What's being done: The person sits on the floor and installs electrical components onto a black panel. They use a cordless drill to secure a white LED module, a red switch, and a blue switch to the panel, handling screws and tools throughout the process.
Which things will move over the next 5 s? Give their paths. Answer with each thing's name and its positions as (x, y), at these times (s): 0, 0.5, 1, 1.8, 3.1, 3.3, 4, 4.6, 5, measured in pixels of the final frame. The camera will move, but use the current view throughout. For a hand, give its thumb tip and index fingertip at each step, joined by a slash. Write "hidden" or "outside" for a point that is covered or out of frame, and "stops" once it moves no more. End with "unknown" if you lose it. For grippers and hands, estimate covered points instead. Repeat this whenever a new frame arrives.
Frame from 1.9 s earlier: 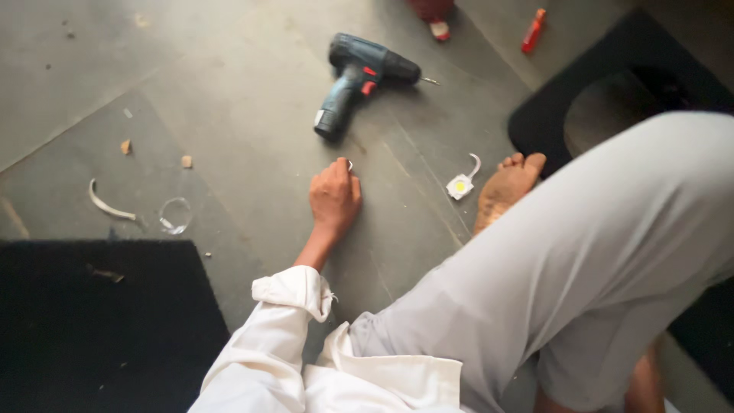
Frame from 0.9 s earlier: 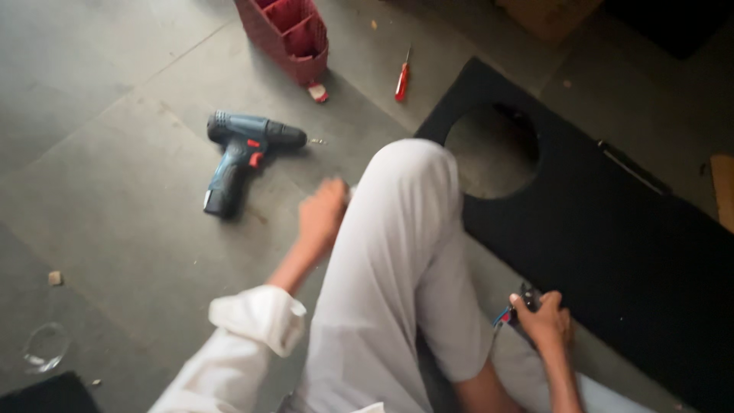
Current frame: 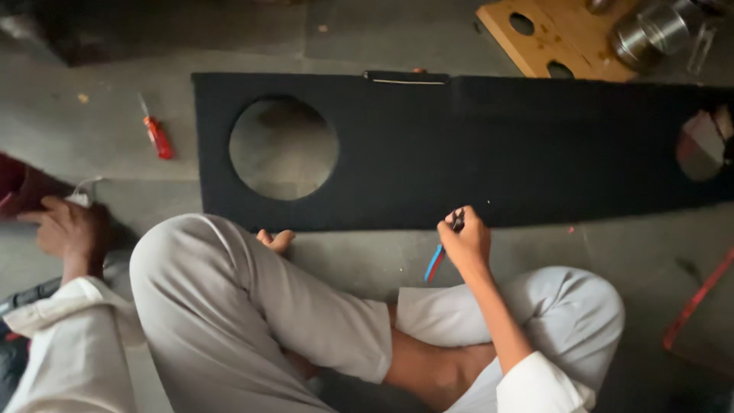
white LED module: (79, 200) (123, 76) (310, 135) (369, 110) (155, 86) (156, 92) (163, 98) (124, 177) (109, 182)
wire cutter with red and blue handles: (447, 241) (487, 218) (579, 187) (588, 208) (486, 228) (418, 242) (330, 202) (335, 177) (326, 190)
long black panel with two round holes: (470, 151) (470, 151) (470, 151) (502, 134) (462, 158) (462, 158) (408, 158) (402, 170) (375, 163)
small red screwdriver: (156, 134) (156, 134) (156, 134) (156, 134) hidden hidden hidden (120, 222) (131, 217)
left hand: (84, 194)/(33, 193) (150, 102)/(131, 99) (312, 141)/(295, 138) (366, 117)/(374, 118) (166, 85)/(148, 88) (163, 94)/(150, 91) (174, 107)/(158, 104) (150, 196)/(128, 175) (122, 193)/(114, 177)
right hand: (440, 220)/(448, 220) (488, 191)/(489, 193) (596, 176)/(620, 177) (607, 190)/(615, 198) (487, 199)/(498, 179) (394, 219)/(389, 185) (296, 209)/(265, 168) (273, 199)/(267, 175) (255, 198)/(244, 165)

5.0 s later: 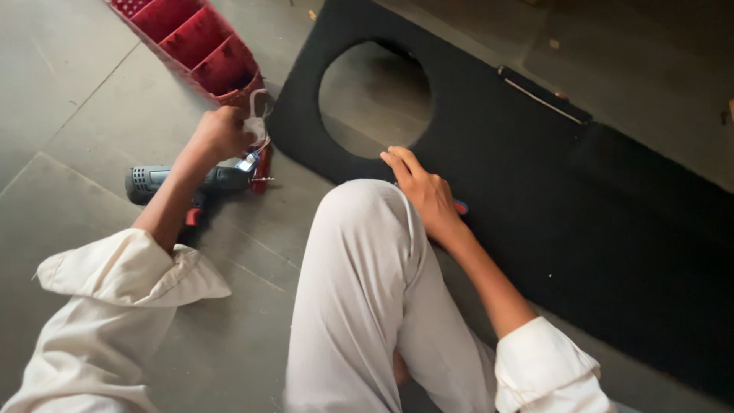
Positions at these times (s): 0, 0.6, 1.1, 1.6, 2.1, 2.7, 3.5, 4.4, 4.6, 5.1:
white LED module: (255, 127) (257, 131) (527, 139) (572, 224) (579, 219) (580, 217) (580, 219) (586, 214) stops
blue LED module: (248, 162) (279, 183) stops
wire cutter with red and blue handles: (460, 209) (469, 290) (452, 279) stops
long black panel with two round holes: (573, 218) (660, 214) stops
left hand: (253, 138)/(250, 120) (252, 128)/(244, 126) (516, 133)/(511, 129) (571, 210)/(570, 215) (569, 205)/(570, 215) (578, 209)/(576, 216) (577, 219)/(574, 223) (584, 224)/(579, 219) (587, 226)/(583, 219) (592, 224)/(602, 205)
right hand: (387, 191)/(388, 157) (483, 290)/(494, 274) (511, 259)/(518, 257) (587, 228)/(594, 225) (583, 229)/(596, 223) (584, 224)/(585, 223) (572, 228)/(571, 229) (580, 225)/(587, 225) (585, 225)/(590, 226) (598, 223)/(596, 227)

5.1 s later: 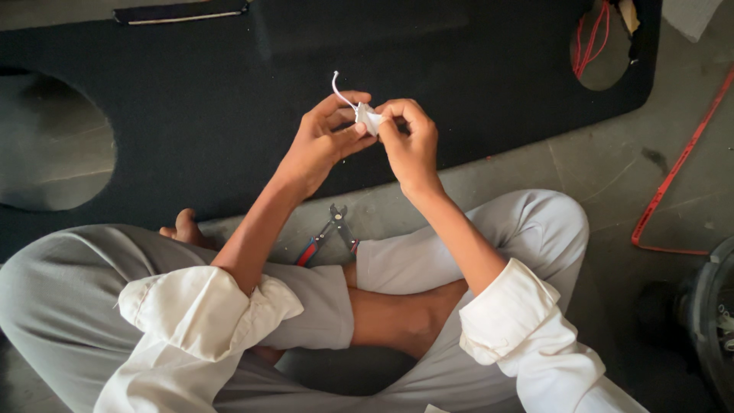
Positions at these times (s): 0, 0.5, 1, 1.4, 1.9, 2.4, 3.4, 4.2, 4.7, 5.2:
white LED module: (366, 117) (342, 102) (362, 114) (373, 109) (408, 51) (405, 57) (410, 55) (405, 60) (410, 54) (408, 49)
white square of backing paper: (374, 123) (378, 170) (399, 225) stops
left hand: (364, 124)/(368, 99) (328, 93)/(334, 96) (349, 107)/(349, 108) (365, 113)/(359, 100) (377, 89)/(365, 53) (402, 75)/(396, 45) (397, 55)/(393, 51) (393, 59)/(393, 52) (384, 53)/(382, 40) (396, 52)/(398, 26)
right hand: (383, 116)/(382, 121) (386, 154)/(388, 150) (371, 129)/(378, 110) (380, 123)/(386, 101) (420, 64)/(419, 42) (415, 67)/(414, 40) (420, 54)/(423, 48) (416, 58)/(419, 51) (423, 51)/(425, 45) (420, 48)/(422, 40)

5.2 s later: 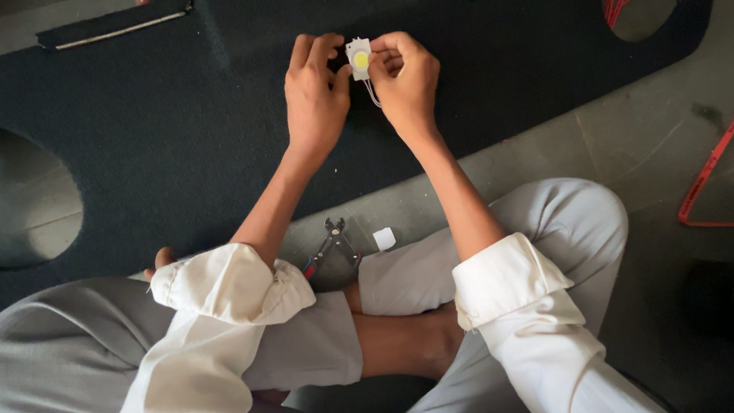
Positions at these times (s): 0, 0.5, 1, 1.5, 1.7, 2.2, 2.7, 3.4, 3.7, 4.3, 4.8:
white LED module: (359, 59) (365, 50) (368, 34) (363, 38) (364, 39) (364, 40) (356, 51) (356, 55) (358, 61) (355, 73) (347, 70)
left hand: (345, 66)/(341, 39) (356, 84)/(348, 51) (363, 94)/(353, 59) (361, 95)/(353, 61) (361, 94)/(354, 60) (359, 94)/(352, 60) (358, 88)/(348, 62) (361, 91)/(350, 58) (360, 91)/(348, 62) (355, 95)/(348, 67) (352, 93)/(342, 65)
right hand: (372, 55)/(373, 47) (374, 65)/(375, 57) (378, 73)/(381, 66) (379, 72)/(379, 67) (377, 73)/(378, 66) (376, 71)/(376, 65) (371, 71)/(373, 69) (374, 80)/(364, 50) (374, 83)/(365, 57) (370, 83)/(364, 68) (370, 86)/(358, 58)

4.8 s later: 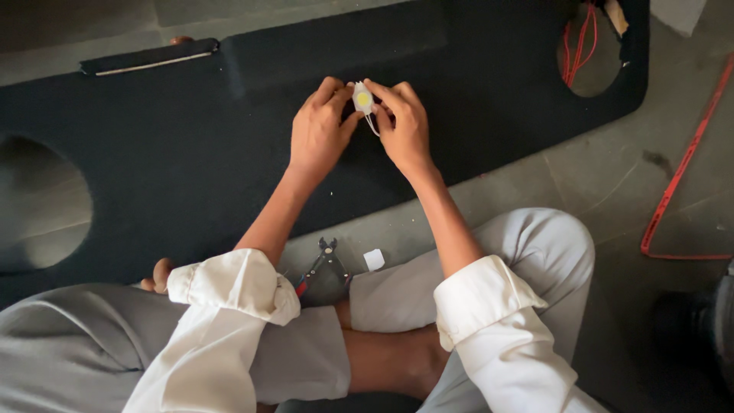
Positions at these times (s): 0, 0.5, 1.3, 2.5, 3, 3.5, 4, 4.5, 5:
white LED module: (364, 99) (363, 104) (340, 175) stops
red LED module: hidden hidden hidden hidden outside (298, 176) hidden hidden hidden
wire cutter with red and blue handles: (323, 262) (323, 262) (323, 262) (342, 264) (341, 267) (311, 302) stops
long black panel with two round holes: (318, 123) (318, 123) (318, 123) (318, 123) (318, 123) (318, 123) (336, 133) (354, 111) (355, 104)
left hand: (359, 115)/(351, 88) (356, 114)/(353, 84) (298, 219)/(307, 197) (55, 270)/outside outside (288, 155)/(295, 160) (271, 186)/(266, 180) (284, 179)/(284, 160) (152, 166)/(143, 160)
right hand: (376, 109)/(366, 81) (375, 109)/(368, 82) (378, 158)/(374, 147) (356, 269)/(379, 261) (352, 258)/(374, 254) (304, 195)/(309, 163) (350, 205)/(372, 152) (357, 183)/(379, 124) (368, 174)/(389, 122)

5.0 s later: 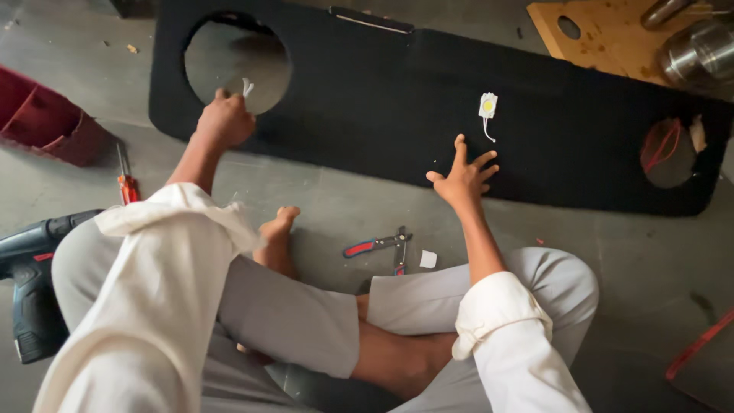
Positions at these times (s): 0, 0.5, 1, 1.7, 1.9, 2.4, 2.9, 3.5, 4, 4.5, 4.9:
red LED module: hidden hidden (331, 156) (337, 153) (337, 156) (324, 157) (316, 161) (320, 158) (323, 156) stops
long black panel with two round holes: (442, 111) (426, 119) (421, 124) stops
left hand: (255, 121)/(248, 114) (265, 136)/(260, 131) (323, 153)/(324, 142) (319, 141)/(320, 140) (320, 139)/(319, 138) (317, 151)/(318, 147) (311, 150)/(310, 147) (296, 138)/(269, 128) (316, 154)/(274, 128) (317, 165)/(309, 129) (315, 158)/(311, 141)
right hand: (429, 178)/(461, 137) (435, 181)/(462, 144) (347, 154)/(343, 149) (352, 153)/(347, 148) (349, 159)/(345, 152) (340, 164)/(352, 137) (330, 162)/(331, 159) (338, 158)/(339, 156) (338, 157)/(339, 156) (339, 155)/(343, 157) (336, 155)/(335, 139)

